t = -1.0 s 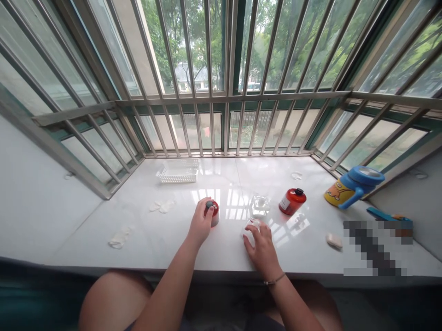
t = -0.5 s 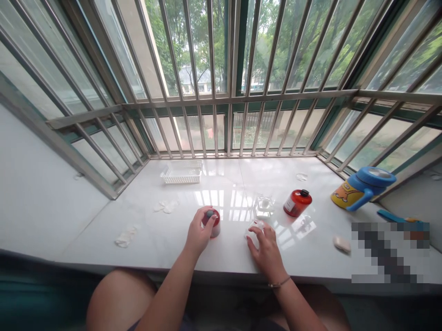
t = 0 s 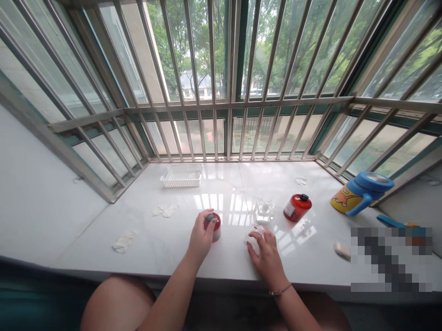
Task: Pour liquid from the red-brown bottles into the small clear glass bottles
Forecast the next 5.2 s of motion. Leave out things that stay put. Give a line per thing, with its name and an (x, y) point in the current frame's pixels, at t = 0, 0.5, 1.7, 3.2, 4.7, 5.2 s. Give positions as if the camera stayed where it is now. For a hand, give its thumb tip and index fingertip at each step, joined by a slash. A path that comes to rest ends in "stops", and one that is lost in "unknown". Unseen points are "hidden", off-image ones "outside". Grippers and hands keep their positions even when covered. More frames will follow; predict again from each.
small black bottle cap: (210, 218) (211, 218) (210, 216) (185, 232) stops
small square clear glass bottle: (254, 236) (254, 236) (254, 236) (254, 236) (246, 251) (247, 252)
left hand: (213, 219)/(213, 213) (215, 221)/(211, 215) (217, 224)/(207, 216) (185, 239)/(184, 229) (255, 260)/(245, 240) (254, 258)/(243, 241)
right hand: (251, 242)/(249, 236) (251, 242)/(249, 236) (250, 242)/(249, 235) (249, 246)/(250, 238) (240, 262)/(250, 233) (241, 262)/(248, 234)

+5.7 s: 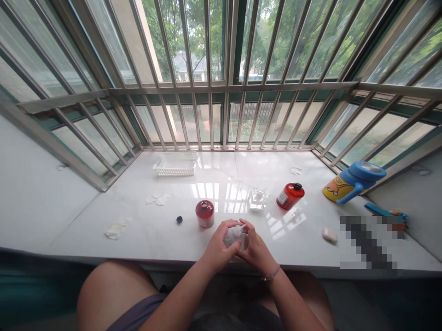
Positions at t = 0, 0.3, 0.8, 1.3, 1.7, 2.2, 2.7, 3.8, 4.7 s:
red-brown bottle: (205, 213) (205, 213) (205, 213) (205, 213) (205, 213) (205, 213) (205, 213) (206, 240) (217, 251)
white pump top with tube: (233, 234) (234, 234) (235, 226) (241, 229) (214, 227) (164, 197) stops
left hand: (239, 243)/(240, 225) (239, 241)/(235, 226) (239, 232)/(237, 224) (241, 236)/(239, 227) (215, 232)/(209, 219) (161, 199)/(165, 191) (173, 201)/(171, 191) (217, 248)/(208, 223) (221, 277)/(220, 230)
right hand: (233, 245)/(240, 221) (234, 245)/(240, 221) (233, 243)/(240, 220) (233, 243)/(239, 222) (233, 245)/(239, 221) (232, 245)/(239, 221) (232, 244)/(238, 221) (232, 264)/(235, 248) (218, 262)/(227, 235)

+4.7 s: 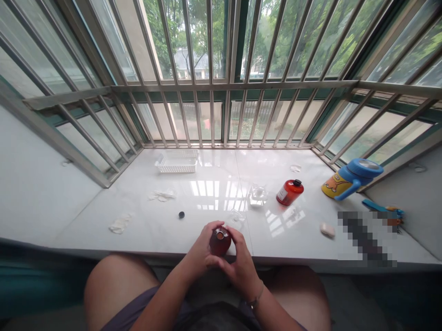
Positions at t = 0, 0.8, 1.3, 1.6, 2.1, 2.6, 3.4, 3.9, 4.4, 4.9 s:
red-brown bottle: (220, 242) (268, 234) (260, 231) (254, 231) (245, 230) (244, 224) (246, 220) (246, 218) (248, 218) (249, 217)
small square clear glass bottle: (236, 222) (236, 222) (224, 228) (222, 234) (217, 239) (213, 239) stops
left hand: (223, 267)/(222, 224) (247, 238)/(235, 212) (222, 238)/(219, 216) (222, 246)/(221, 223) (226, 253)/(224, 225) stops
right hand: (220, 254)/(228, 229) (255, 236)/(275, 221) (246, 235)/(265, 219) (242, 238)/(257, 219) (252, 232)/(243, 217) (253, 225)/(240, 214) (254, 222)/(239, 214) (253, 221)/(239, 213) (256, 220)/(240, 213) (257, 220)/(242, 213)

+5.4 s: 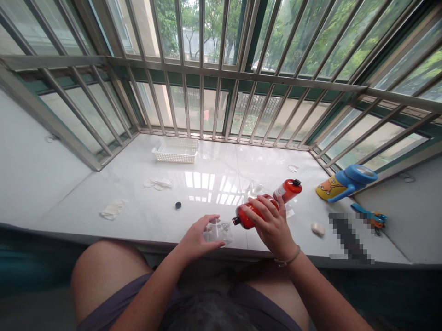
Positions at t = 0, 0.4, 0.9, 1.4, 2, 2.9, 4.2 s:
red-brown bottle: (254, 211) (255, 211) (255, 210) (256, 209) (257, 207) (258, 205) (258, 203)

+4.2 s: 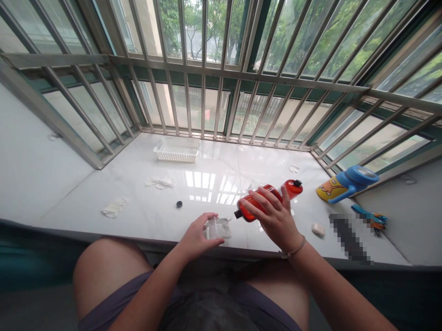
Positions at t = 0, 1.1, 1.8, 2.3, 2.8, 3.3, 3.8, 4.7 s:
red-brown bottle: (259, 203) (258, 202) (256, 201) (256, 200) (255, 200) (254, 201) (252, 200) (250, 198)
right hand: (258, 208)/(242, 202) (255, 206)/(240, 202) (253, 205)/(239, 202) (253, 205)/(238, 203) (251, 206)/(236, 205) (251, 206)/(236, 206) (250, 204)/(234, 205) (246, 204)/(231, 205)

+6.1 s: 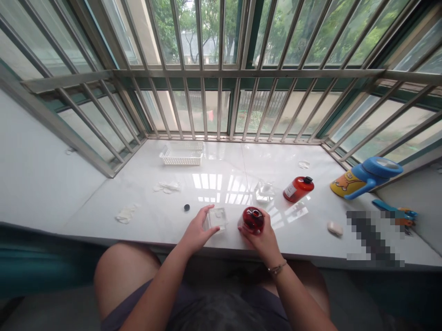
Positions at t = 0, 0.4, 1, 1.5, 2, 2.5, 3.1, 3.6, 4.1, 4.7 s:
small black bottle cap: (186, 207) (186, 207) (199, 204) (247, 209) (253, 214) stops
left hand: (219, 228)/(214, 206) (192, 210)/(188, 200) (201, 207)/(199, 202) (248, 215)/(253, 212) (256, 219)/(261, 215) (256, 223)/(255, 203) (278, 234)/(276, 221) (254, 218)/(254, 206) stops
right hand: (241, 227)/(255, 210) (238, 229)/(251, 210) (237, 229)/(250, 209) (238, 228)/(250, 209) (239, 228)/(251, 209) (239, 228)/(252, 209) (241, 224)/(241, 211) (239, 228)/(251, 209) stops

